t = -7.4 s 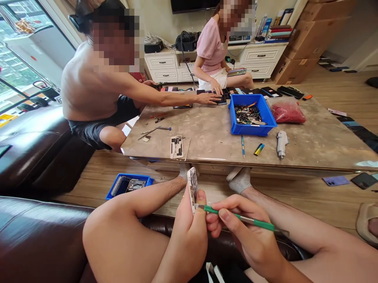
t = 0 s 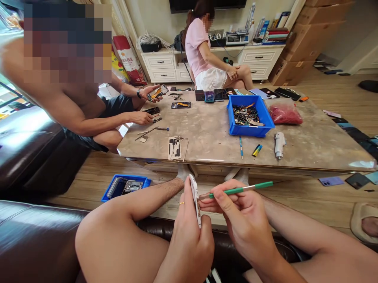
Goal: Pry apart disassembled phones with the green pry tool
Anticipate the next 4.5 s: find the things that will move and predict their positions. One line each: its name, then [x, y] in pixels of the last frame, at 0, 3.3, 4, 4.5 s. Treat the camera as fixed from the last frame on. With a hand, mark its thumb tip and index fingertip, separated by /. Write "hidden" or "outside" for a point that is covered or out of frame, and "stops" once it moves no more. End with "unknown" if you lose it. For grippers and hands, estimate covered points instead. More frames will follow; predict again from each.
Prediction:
green pry tool: [242, 189] [184, 159] [169, 211] [172, 233]
white phone body with screen: [196, 200] hidden hidden [151, 205]
rose gold phone back cover: [174, 148] [175, 150] [162, 181] [164, 192]
right hand: [215, 192]/[212, 197] [174, 158]/[173, 164] [180, 192]/[180, 199] [188, 211]/[185, 217]

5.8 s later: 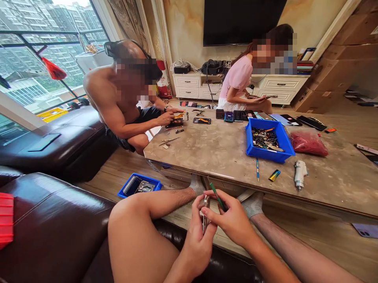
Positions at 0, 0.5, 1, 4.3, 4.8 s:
green pry tool: [218, 198] [219, 205] [244, 193] [240, 208] [239, 256]
white phone body with screen: [204, 215] [224, 261] [253, 234] [247, 267] outside
rose gold phone back cover: [207, 214] [240, 263] hidden [265, 277] outside
left hand: [213, 217]/[205, 196] outside/[214, 243] outside outside outside/[220, 265]
right hand: [203, 208]/[202, 194] [214, 218]/[207, 212] [241, 199]/[229, 199] [232, 222]/[224, 213] outside/[229, 253]

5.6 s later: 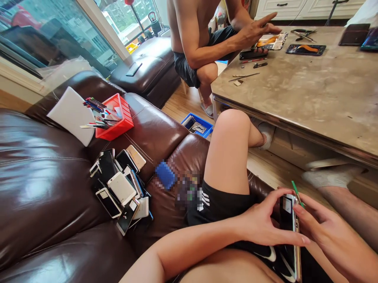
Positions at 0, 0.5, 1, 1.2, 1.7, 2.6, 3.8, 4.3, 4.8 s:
green pry tool: [297, 194] [306, 198] [300, 193] [313, 177] [367, 161] [357, 155] [332, 154] [317, 162] [316, 158]
white phone body with screen: [289, 234] [292, 238] [286, 233] [281, 211] [278, 186] [300, 182] [281, 171] [286, 150] [299, 139]
rose gold phone back cover: [298, 237] [301, 238] [294, 233] [308, 227] [377, 228] [361, 196] [321, 185] [319, 193] [312, 187]
left hand: [318, 265]/[293, 193] [323, 273]/[299, 197] [310, 255]/[297, 191] [290, 217]/[285, 178] [277, 165]/[301, 187] [296, 152]/[305, 165] [278, 140]/[294, 153] [282, 119]/[298, 123] [291, 111]/[314, 109]
right hand: [285, 210]/[285, 201] [294, 220]/[290, 205] [287, 202]/[283, 195] [301, 187]/[291, 181] [377, 172]/[334, 174] [350, 158]/[327, 162] [317, 150]/[309, 156] [307, 159]/[298, 164] [306, 155]/[295, 158]

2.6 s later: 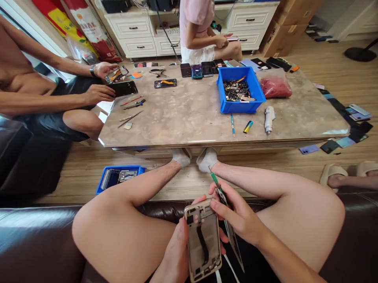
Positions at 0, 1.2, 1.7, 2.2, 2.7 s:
green pry tool: [217, 185] [212, 179] [209, 194] [206, 190] [203, 186]
white phone body with screen: [203, 240] [194, 220] [183, 204] [178, 202] [169, 198]
rose gold phone back cover: [231, 232] [218, 220] [220, 231] [214, 228] [212, 229]
left hand: [184, 215]/[206, 199] [178, 189]/[197, 186] [165, 178]/[181, 167] [160, 177]/[175, 164] [156, 178]/[161, 161]
right hand: [211, 200]/[210, 197] [201, 188]/[205, 185] [199, 202]/[202, 200] [196, 199]/[198, 196] [198, 200]/[197, 198]

